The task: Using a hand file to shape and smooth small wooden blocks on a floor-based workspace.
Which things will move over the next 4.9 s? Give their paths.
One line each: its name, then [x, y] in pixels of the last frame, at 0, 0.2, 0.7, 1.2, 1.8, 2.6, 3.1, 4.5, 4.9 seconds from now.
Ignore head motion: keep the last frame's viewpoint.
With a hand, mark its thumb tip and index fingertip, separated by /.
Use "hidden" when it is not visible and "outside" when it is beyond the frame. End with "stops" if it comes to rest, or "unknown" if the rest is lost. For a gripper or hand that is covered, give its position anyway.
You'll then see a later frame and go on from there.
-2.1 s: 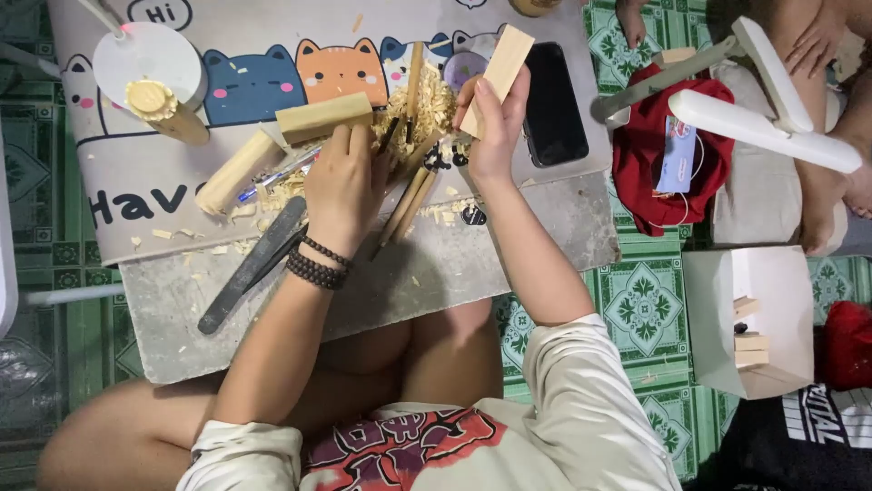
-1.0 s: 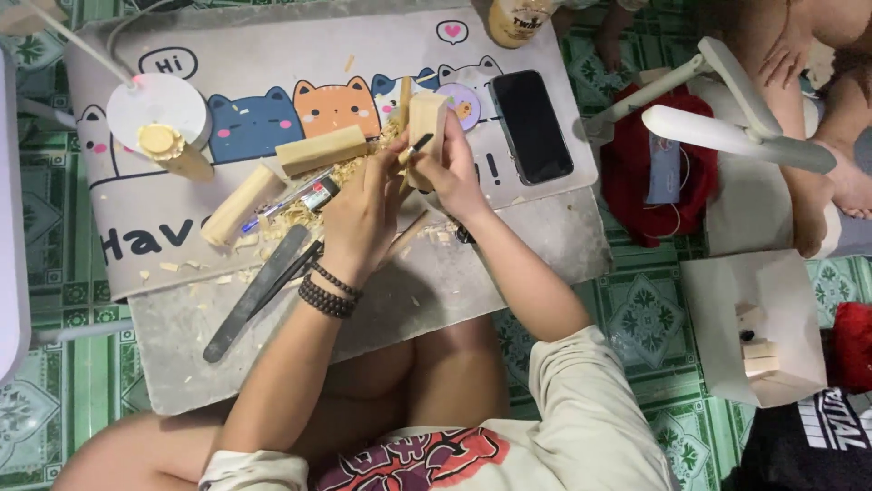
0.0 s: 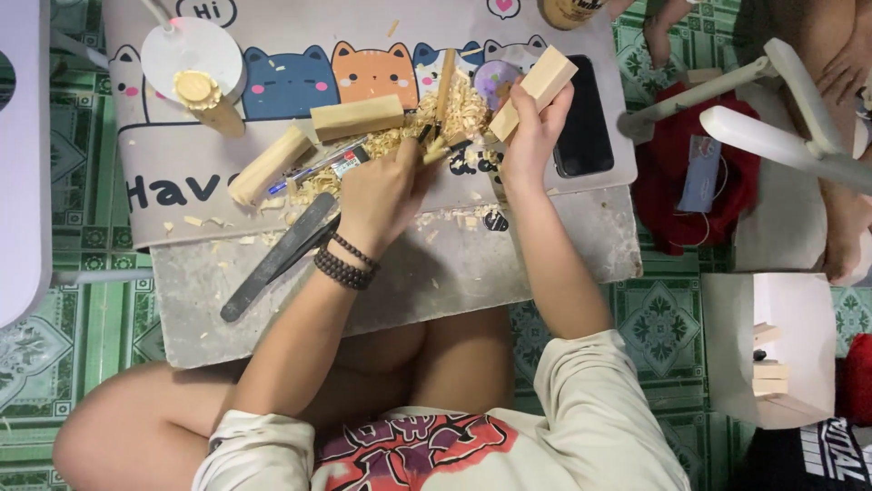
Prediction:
rectangular wooden block: [533, 93] [527, 93] [475, 111] [488, 117] [471, 141] [459, 118] [462, 108] [449, 148] [453, 152]
wood-handled carving chisel: [439, 153] [442, 147] [425, 133] hidden hidden hidden hidden hidden hidden
left hand: [429, 165]/[406, 157] [429, 152]/[409, 144] [416, 151]/[413, 137] [392, 144]/[380, 136] [410, 152]/[416, 146] [403, 176]/[389, 168] [426, 183]/[402, 173] [428, 188]/[412, 188] [427, 194]/[410, 194]
right hand: [519, 93]/[542, 72] [511, 95]/[537, 65] [454, 123]/[510, 67] [475, 116]/[512, 75] [484, 140]/[459, 104] [459, 122]/[472, 69] [446, 119]/[463, 79] [460, 125]/[452, 101] [489, 116]/[463, 103]

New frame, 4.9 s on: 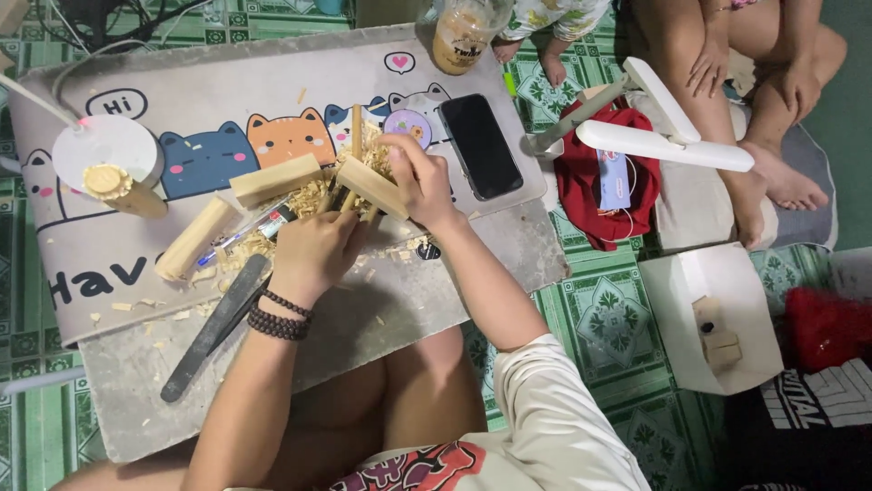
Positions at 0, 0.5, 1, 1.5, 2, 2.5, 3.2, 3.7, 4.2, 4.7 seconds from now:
rounded, tapered wooden piece: [196, 239] [196, 239] [196, 239] [196, 239] [207, 232] [218, 225] [254, 210] [329, 176] [361, 158] [370, 160]
left hand: [361, 231]/[345, 235] [345, 209]/[353, 203] [315, 223]/[327, 186] [335, 217]/[358, 203] [243, 233]/[256, 221] [200, 252]/[189, 243] [219, 237]/[170, 197] [297, 247]/[286, 233] [293, 245]/[292, 248] [313, 218]/[298, 217]
right hand: [398, 150]/[374, 143] [384, 173]/[367, 158] [515, 367]/[490, 359] [484, 358]/[458, 364] [506, 367]/[507, 392] [289, 196]/[280, 188] [282, 227]/[256, 200] [332, 197]/[309, 155] [371, 149]/[333, 146] [379, 140]/[342, 145]

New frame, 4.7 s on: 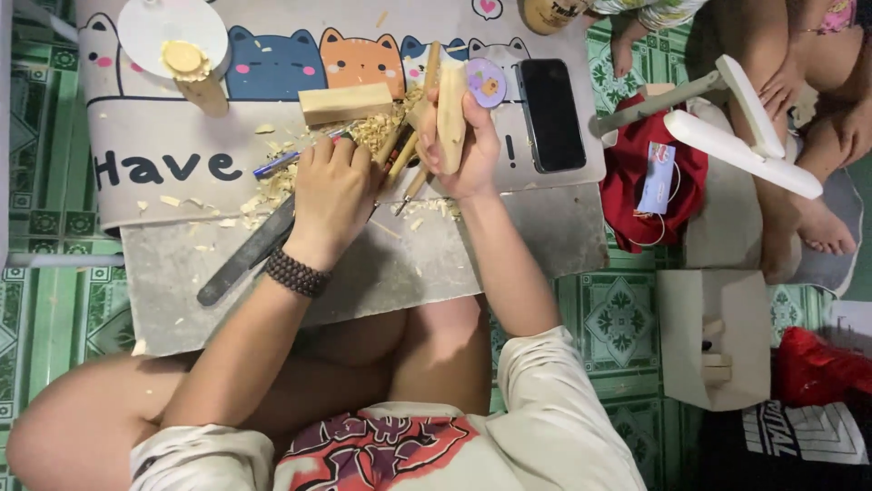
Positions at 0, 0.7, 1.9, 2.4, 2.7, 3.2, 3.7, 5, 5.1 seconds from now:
rounded, tapered wooden piece: [451, 117] [440, 125] [453, 119] [454, 120] [454, 124] [453, 120] [450, 116] [410, 135] [413, 134]
long flat dark file: [249, 252] [249, 252] [249, 252] [249, 252] [249, 252] [249, 252] [249, 252] [317, 203] [322, 200]
left hand: [377, 165]/[362, 161] [392, 171]/[375, 170] [380, 167]/[366, 169] [398, 188]/[386, 178] [412, 193]/[409, 178] [415, 199]/[406, 190] [412, 202]/[401, 182] [321, 215]/[303, 202] [328, 213]/[305, 206]
right hand: [470, 99]/[430, 95] [443, 106]/[413, 99] [466, 101]/[432, 100] [468, 108]/[434, 102] [466, 108]/[433, 103] [464, 106]/[434, 97] [459, 106]/[434, 89] [423, 121]/[415, 110] [429, 120]/[417, 106]

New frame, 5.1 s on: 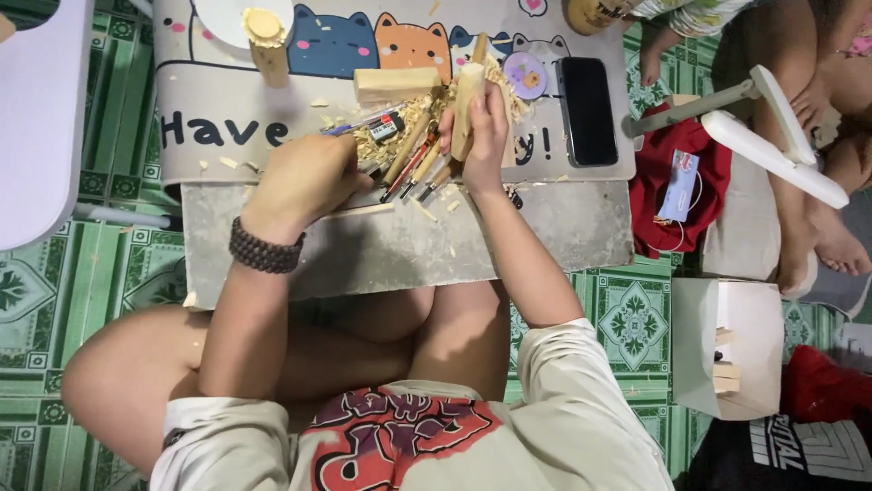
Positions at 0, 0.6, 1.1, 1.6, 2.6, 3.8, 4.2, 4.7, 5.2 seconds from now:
rounded, tapered wooden piece: [466, 112] [470, 107] [444, 116] [454, 113] [485, 108] [453, 117] [446, 130] stops
long flat dark file: [365, 169] [396, 153] [430, 136] [394, 140] [331, 147] stops
wood-handled carving knife: [407, 146] [407, 146] [407, 146] [407, 146] [407, 146] [422, 130] stops
left hand: [364, 184]/[341, 175] [343, 159]/[337, 147] [422, 148]/[419, 142] [394, 142]/[402, 126] [384, 154]/[384, 143] [420, 146]/[420, 117] [419, 143]/[423, 119] [415, 141]/[422, 124] [398, 149]/[416, 124]
right hand: [479, 100]/[466, 85] [463, 118]/[471, 96] [438, 142]/[446, 95] [437, 131]/[450, 88] [478, 104]/[487, 80] [444, 137]/[437, 89] [432, 140]/[422, 105] [430, 136]/[422, 114] [423, 131]/[433, 153]

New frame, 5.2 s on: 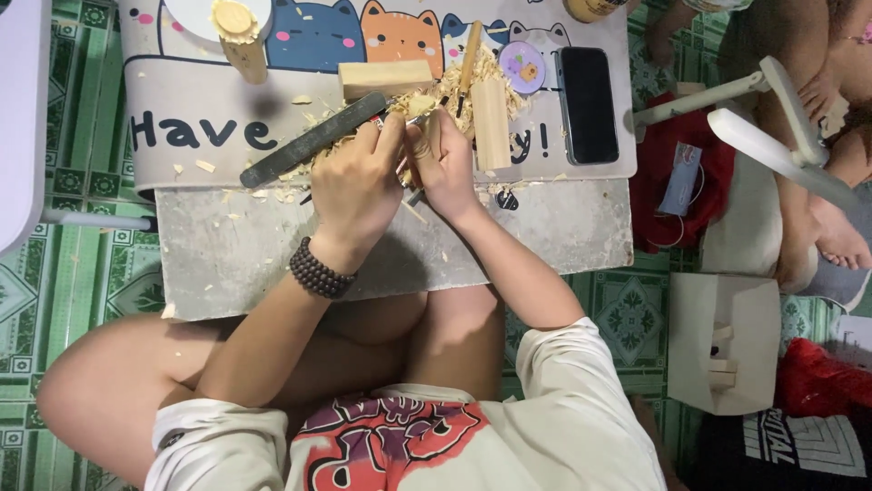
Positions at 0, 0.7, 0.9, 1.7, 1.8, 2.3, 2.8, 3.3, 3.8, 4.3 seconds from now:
left hand: [384, 144]/[401, 117] [392, 129]/[387, 125] [400, 124]/[396, 115] [384, 145]/[386, 141] [384, 148]/[386, 141] [396, 142]/[404, 130] [390, 147]/[392, 142] [380, 149]/[392, 133] [395, 129]/[387, 138] [385, 139]/[379, 139]
right hand: [409, 124]/[420, 147] [401, 112]/[401, 168] [413, 116]/[407, 153] [411, 131]/[402, 108] [410, 131]/[401, 106] [420, 126]/[405, 109] [410, 128]/[406, 116] [403, 126]/[406, 126] [398, 120]/[398, 135] [398, 122]/[404, 138]

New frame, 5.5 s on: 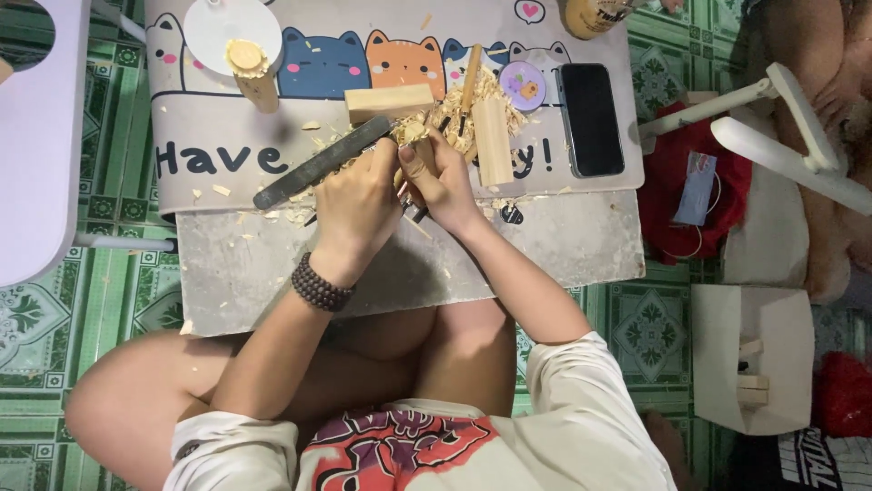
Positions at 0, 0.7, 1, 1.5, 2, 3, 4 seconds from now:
wood-handled carving knife: hidden [396, 154] [391, 157] [397, 153] [393, 153] [384, 152] [356, 138]
left hand: [385, 168]/[389, 169] [394, 171]/[390, 177] [397, 165]/[387, 178] [389, 172]/[386, 170] [385, 171]/[389, 167] [378, 162]/[380, 183] [381, 137]/[381, 135]
right hand: [405, 149]/[401, 154] [405, 153]/[404, 155] [403, 157]/[396, 154] [405, 155]/[396, 122] [404, 148]/[404, 144] [392, 167]/[386, 132] [384, 179]/[381, 136]

